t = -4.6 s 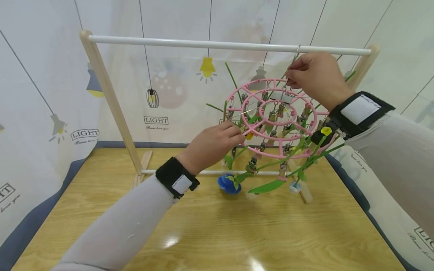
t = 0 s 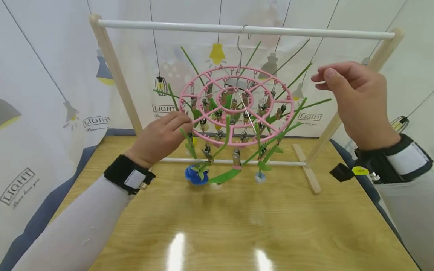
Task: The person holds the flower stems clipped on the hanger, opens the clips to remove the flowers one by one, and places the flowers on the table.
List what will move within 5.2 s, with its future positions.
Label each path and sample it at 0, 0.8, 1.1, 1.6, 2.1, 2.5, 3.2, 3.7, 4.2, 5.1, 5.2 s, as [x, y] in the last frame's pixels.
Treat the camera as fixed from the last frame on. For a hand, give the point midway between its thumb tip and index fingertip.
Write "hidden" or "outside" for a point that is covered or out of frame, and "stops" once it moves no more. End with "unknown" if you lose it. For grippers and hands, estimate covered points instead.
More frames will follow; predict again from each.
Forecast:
left hand: [193, 128] [193, 128] [194, 128] [193, 128] [192, 132] [228, 176] [243, 154] [240, 153] [239, 154] [237, 150] [236, 150]
right hand: [315, 76] [267, 169] [239, 173] [229, 171] [231, 170] [232, 170] [232, 171] [231, 172] [232, 173] [233, 177] [234, 179]

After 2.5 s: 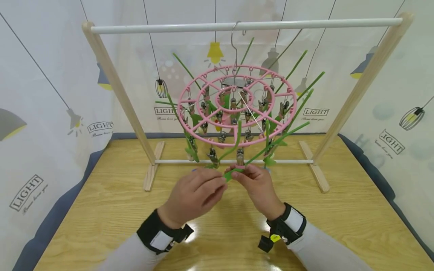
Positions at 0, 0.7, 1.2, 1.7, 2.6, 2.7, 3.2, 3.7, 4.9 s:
cream tulip with green stem: [245, 166] [246, 165] [243, 164] [243, 163] [247, 167] [249, 168] [257, 176] [314, 152] [341, 171]
left hand: [224, 178] [241, 155] [239, 154] [238, 154] stops
right hand: [232, 171] [232, 172] [231, 173] [231, 174] [233, 178] [234, 181] [246, 188] [307, 158] [339, 166]

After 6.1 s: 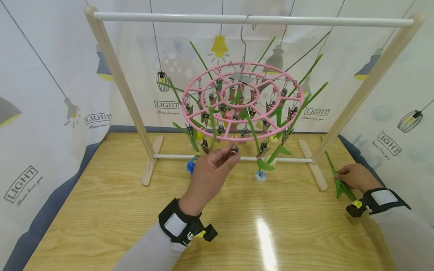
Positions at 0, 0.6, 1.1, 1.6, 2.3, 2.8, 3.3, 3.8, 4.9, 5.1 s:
cream tulip with green stem: [338, 179] [328, 175] stops
blue rose with green stem: [201, 154] [201, 154] [201, 154] [199, 154] [206, 157] [210, 158] [216, 158] [216, 160] [222, 171] [228, 175]
left hand: [237, 152] [211, 159] [201, 155] [200, 153] [206, 149] [214, 149] [218, 152] stops
right hand: [333, 174] [304, 179] [216, 174] [202, 156] [207, 161] [208, 163] [211, 164] [211, 169] [219, 178] [222, 181]

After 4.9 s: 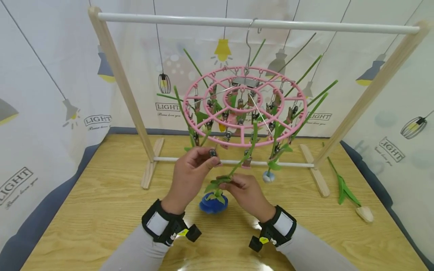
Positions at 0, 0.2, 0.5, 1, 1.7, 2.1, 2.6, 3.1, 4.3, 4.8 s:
blue rose with green stem: [228, 177] [234, 181] [250, 187] [302, 170] [363, 150] [342, 171] [335, 182] [336, 183] [336, 189] [339, 191]
left hand: [219, 156] [220, 155] [220, 154] [220, 154] [219, 155] [221, 156] [223, 156] [231, 159] [194, 129] [198, 125]
right hand: [220, 182] [223, 185] [236, 188] [286, 172] [348, 157] [334, 175] [330, 182] [329, 186] [330, 184] [312, 178]

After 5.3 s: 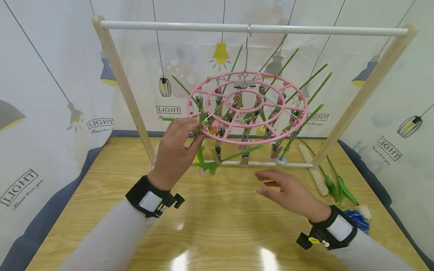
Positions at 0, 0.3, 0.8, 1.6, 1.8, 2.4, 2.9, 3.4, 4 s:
pale peach tulip with green stem: [219, 163] [219, 163] [230, 162] [243, 163] [244, 164] [252, 167] stops
left hand: [204, 131] [209, 133] [212, 133] [222, 137] [224, 137] [237, 162] [246, 155] stops
right hand: [256, 178] [234, 174] [218, 169] [222, 169] [223, 169] [228, 172] [231, 174] stops

